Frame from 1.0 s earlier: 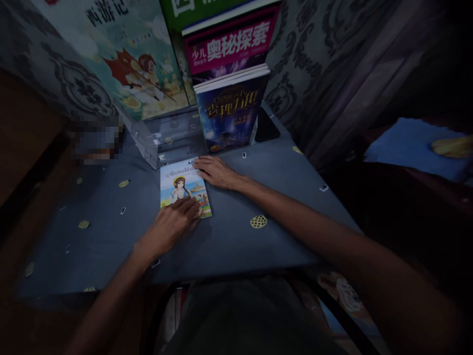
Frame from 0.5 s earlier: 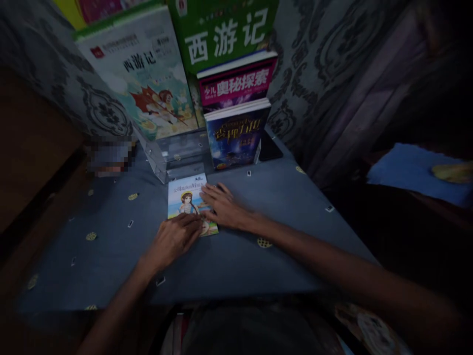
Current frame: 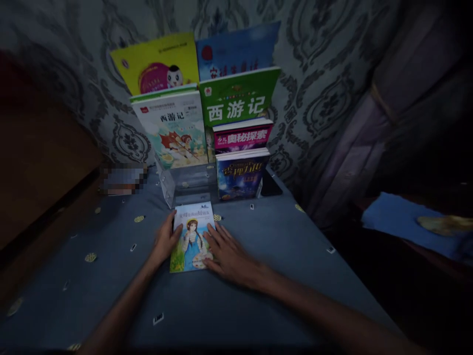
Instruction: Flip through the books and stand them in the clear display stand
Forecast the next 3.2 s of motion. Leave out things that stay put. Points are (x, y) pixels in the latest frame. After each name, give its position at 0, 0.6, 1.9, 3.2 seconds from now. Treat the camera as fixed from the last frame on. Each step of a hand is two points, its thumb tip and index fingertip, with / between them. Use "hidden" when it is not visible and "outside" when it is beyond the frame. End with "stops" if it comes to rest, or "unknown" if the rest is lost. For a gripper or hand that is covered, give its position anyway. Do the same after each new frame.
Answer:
picture book with girl in straw hat on cover: (193, 236) (194, 236) (176, 202) (178, 166)
left hand: (182, 225)/(177, 212) (184, 225)/(180, 215) (162, 205)/(159, 205) (161, 163)/(158, 158)
right hand: (204, 262)/(202, 234) (205, 248)/(206, 222) (198, 201)/(195, 200) (195, 163)/(199, 149)

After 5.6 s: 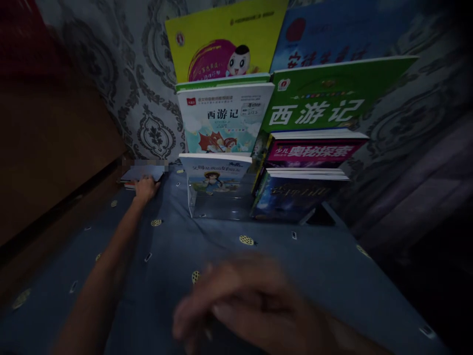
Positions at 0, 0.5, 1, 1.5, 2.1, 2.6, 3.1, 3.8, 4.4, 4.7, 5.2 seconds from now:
plain gray-blue notebook: (144, 173) (143, 179) (143, 201) (144, 224) (198, 271) (260, 297) stops
left hand: (157, 183)/(152, 181) (148, 195)/(151, 193) (140, 219)/(147, 215) (134, 252)/(148, 240) (169, 319)/(199, 308) (225, 346)/(252, 334) (233, 266)/(233, 265) (233, 266)/(237, 255) (245, 260)/(262, 252) (254, 259)/(274, 253) (260, 282)/(285, 284)

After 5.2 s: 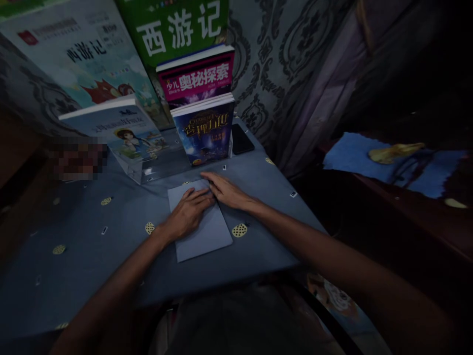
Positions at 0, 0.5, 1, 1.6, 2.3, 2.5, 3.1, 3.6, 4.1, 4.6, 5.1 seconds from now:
plain gray-blue notebook: (199, 219) (195, 214) (199, 218) (198, 218) (198, 223) (200, 233) (202, 274) (186, 190) (199, 205) (203, 206) (203, 207)
left hand: (198, 208)/(217, 202) (209, 242)/(232, 238) (170, 211)/(176, 197) (168, 210)/(175, 198) (169, 230)/(181, 212) (169, 251)/(183, 230) (168, 284)/(182, 261) (163, 194)/(154, 179) (180, 197)/(174, 181) (180, 194)/(177, 186) (180, 193)/(178, 186)
right hand: (210, 186)/(196, 174) (208, 191)/(196, 178) (205, 192)/(194, 186) (218, 215)/(207, 211) (231, 258)/(214, 232) (238, 277)/(218, 245) (245, 284)/(222, 283) (204, 171)/(211, 180) (208, 180)/(214, 184) (209, 181)/(208, 181) (187, 191)/(172, 184)

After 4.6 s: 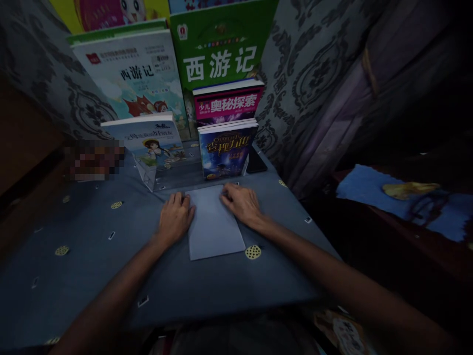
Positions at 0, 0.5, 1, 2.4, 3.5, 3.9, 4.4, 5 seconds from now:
left hand: (192, 206)/(189, 198) (192, 205)/(190, 197) (193, 205)/(192, 198) (239, 254)/(253, 250) (187, 209)/(186, 193) (191, 211)/(185, 190) (192, 212)/(185, 193) (181, 205)/(181, 194)
right hand: (222, 196)/(221, 196) (200, 204)/(185, 195) (223, 193)/(213, 188) (222, 196)/(215, 187) (211, 206)/(213, 191) (211, 206)/(213, 191) (212, 206)/(212, 191) (215, 205)/(213, 190)

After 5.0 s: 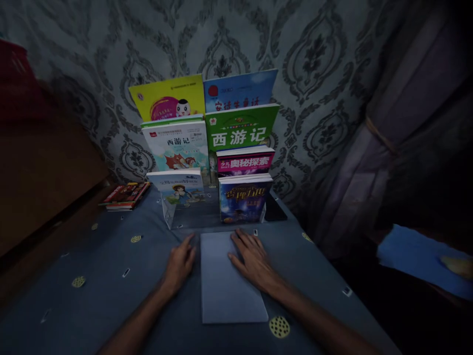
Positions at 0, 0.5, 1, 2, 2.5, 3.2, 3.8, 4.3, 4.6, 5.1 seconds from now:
picture book with girl in straw hat on cover: (179, 193) (179, 193) (179, 193) (179, 183) (179, 181) (178, 182) (179, 183) (179, 182) (178, 188) (177, 193)
left hand: (197, 248)/(197, 235) (178, 234)/(180, 228) (159, 188)/(157, 184) (160, 175)/(160, 176) (162, 176)/(161, 178) (161, 180)/(156, 172) (162, 179)/(158, 173) (162, 178)/(158, 174) (160, 181)/(154, 173) (158, 191)/(153, 181)
right hand: (231, 253)/(229, 235) (233, 252)/(228, 236) (205, 208)/(203, 186) (196, 176)/(194, 172) (194, 180)/(196, 160) (194, 187)/(194, 167) (194, 192)/(192, 174) (195, 194)/(193, 178) (195, 196)/(192, 181) (205, 218)/(196, 209)

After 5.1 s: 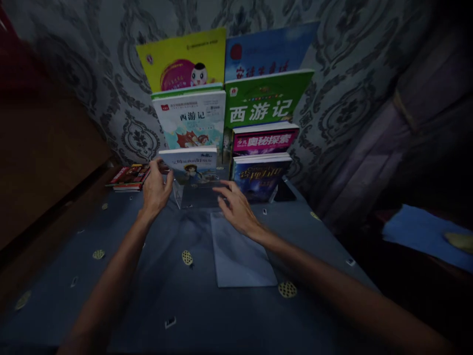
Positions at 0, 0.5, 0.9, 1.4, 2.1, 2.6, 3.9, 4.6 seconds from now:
plain gray-blue notebook: (239, 248) (239, 248) (236, 256) (228, 266) (197, 205) (193, 173) (195, 169) (194, 169)
left hand: (171, 171)/(165, 161) (206, 229)/(206, 222) (219, 246)/(215, 229) (209, 242)/(204, 232) (179, 190)/(176, 182) (173, 161)/(173, 153) (173, 154)/(173, 153) (175, 160)/(174, 159)
right hand: (220, 198)/(211, 190) (243, 234)/(241, 221) (239, 254)/(234, 236) (241, 249)/(238, 226) (212, 198)/(210, 193) (212, 171)/(208, 167) (211, 163)/(208, 151) (206, 169)/(211, 153)

